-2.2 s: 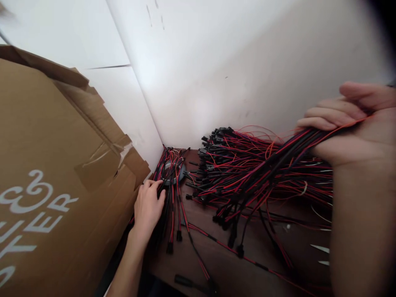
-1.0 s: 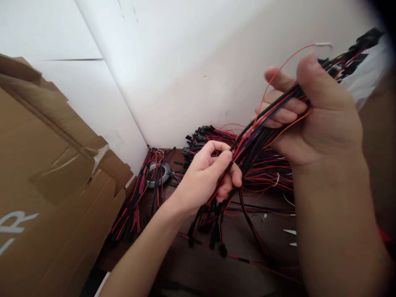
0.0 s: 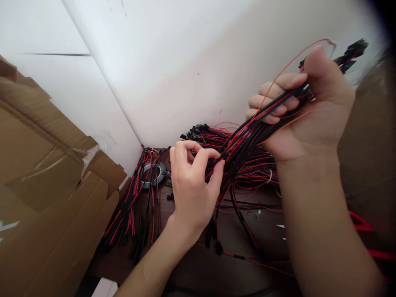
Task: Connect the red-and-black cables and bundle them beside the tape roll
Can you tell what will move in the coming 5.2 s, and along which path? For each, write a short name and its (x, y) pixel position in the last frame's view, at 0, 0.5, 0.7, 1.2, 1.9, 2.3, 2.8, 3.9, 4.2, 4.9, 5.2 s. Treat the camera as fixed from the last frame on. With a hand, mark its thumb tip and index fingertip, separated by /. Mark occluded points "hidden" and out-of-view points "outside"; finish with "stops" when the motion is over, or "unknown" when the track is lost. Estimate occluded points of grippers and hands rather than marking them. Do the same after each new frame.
bundle of red-and-black cables: (257, 130) (262, 132) (263, 131) (263, 133) (269, 141) (268, 142) (266, 141) (265, 139) stops
red-and-black cable with connectors: hidden hidden hidden hidden hidden hidden (209, 200) (130, 179) (111, 176) hidden hidden
left hand: (217, 159)/(219, 157) (236, 166)/(243, 181) (240, 165)/(248, 180) (242, 174)/(242, 175) (225, 218)/(226, 218) (225, 214)/(224, 222) (200, 203)/(206, 202) (131, 181)/(132, 183) (115, 178)/(112, 179) (183, 199)/(175, 173) (165, 197)/(162, 173)
right hand: (315, 47)/(299, 89) (304, 46)/(305, 87) (298, 46)/(306, 87) (297, 54)/(305, 91) (313, 80)/(323, 97) (310, 83)/(322, 100) (310, 77)/(313, 98) (299, 80)/(315, 103) (299, 80)/(314, 103) (298, 82)/(315, 103) (301, 78)/(316, 101)

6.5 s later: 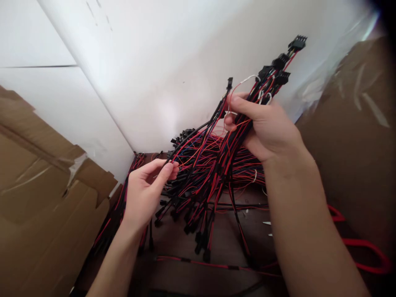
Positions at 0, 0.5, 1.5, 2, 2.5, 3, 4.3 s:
red-and-black cable with connectors: (173, 157) (194, 161) (213, 152) (210, 151) (211, 149) (213, 149) (212, 171)
left hand: (175, 164)/(179, 165) (190, 146)/(195, 142) (163, 121)/(162, 129) unknown
right hand: (222, 95)/(234, 105) (221, 98)/(231, 107) (234, 90)/(235, 107) (223, 105)/(229, 106) (229, 100)/(231, 105) (231, 102)/(232, 106) (234, 103)/(236, 105)

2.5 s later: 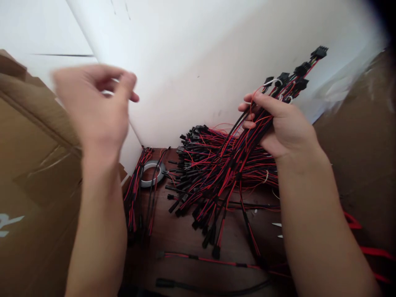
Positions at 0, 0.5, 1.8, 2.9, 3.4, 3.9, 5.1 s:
red-and-black cable with connectors: (225, 144) (226, 145) (224, 166) (221, 174) (190, 155) (205, 149) (212, 152)
left hand: (138, 91)/(137, 96) (208, 167)/(206, 153) (204, 208)/(202, 199) (206, 201)/(205, 198) (192, 156)/(192, 146) (205, 153)/(204, 147) (213, 158)/(212, 158)
right hand: (250, 94)/(252, 98) (251, 97)/(252, 100) (253, 98)/(256, 99) (260, 95)/(266, 100) (237, 100)/(241, 106) (218, 108)/(229, 121) (216, 112)/(231, 119)

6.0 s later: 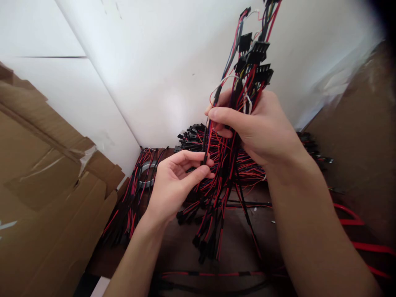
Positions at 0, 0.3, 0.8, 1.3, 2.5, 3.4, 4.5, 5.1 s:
bundle of red-and-black cables: (230, 148) (231, 150) (232, 151) (234, 151) (232, 151) (232, 147) (240, 148) (239, 147)
left hand: (214, 168)/(209, 159) (210, 159)/(211, 159) (215, 157)/(214, 163) (216, 162)/(217, 162) (219, 163)/(217, 165) (207, 183)/(214, 159) (151, 198)/(150, 193) (151, 191)/(151, 193)
right hand: (207, 112)/(221, 116) (208, 112)/(220, 116) (208, 111)/(222, 118) (209, 112)/(222, 116) (208, 117)/(220, 118) (241, 73)/(238, 94) (244, 81)/(243, 99) (244, 84)/(243, 99)

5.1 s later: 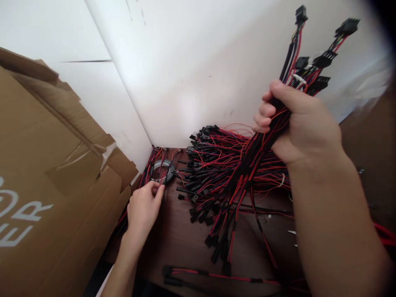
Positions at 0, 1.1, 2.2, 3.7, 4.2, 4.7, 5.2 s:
bundle of red-and-black cables: (259, 148) (253, 142) (255, 139) (262, 137) (258, 141) hidden (248, 149)
red-and-black cable with connectors: (158, 185) (229, 173) hidden hidden hidden hidden hidden
red-and-black cable with connectors: hidden hidden hidden (240, 134) (241, 139) (240, 139) (228, 135)
left hand: (163, 187)/(162, 190) (226, 187)/(229, 175) (246, 160)/(245, 152) (239, 161)/(241, 162) (238, 192)/(236, 189) (236, 173)/(237, 177) (217, 154)/(222, 149)
right hand: (268, 84)/(267, 99) (278, 60)/(254, 92) (252, 77)/(259, 94) (250, 75)/(251, 93) (251, 77)/(254, 93) (252, 80)/(255, 92) (247, 88)/(251, 99)

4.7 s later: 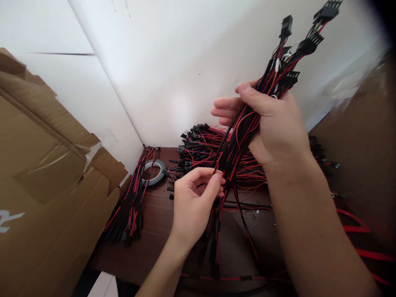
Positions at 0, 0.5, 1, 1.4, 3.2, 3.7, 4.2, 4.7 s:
bundle of red-and-black cables: (240, 140) (231, 148) (228, 162) (222, 161) hidden hidden (137, 188) (137, 188)
red-and-black cable with connectors: (226, 139) (216, 134) (177, 92) (149, 99) outside (40, 72) (85, 105) (198, 164)
left hand: (224, 173)/(225, 176) (205, 154)/(210, 148) (173, 108)/(179, 108) (143, 120)/(152, 117) outside (30, 104)/(46, 103) (68, 131)/(92, 129) (186, 165)/(196, 166)
right hand: (236, 79)/(239, 92) (232, 87)/(237, 99) (221, 121)/(232, 112) (221, 113)/(229, 112) unknown

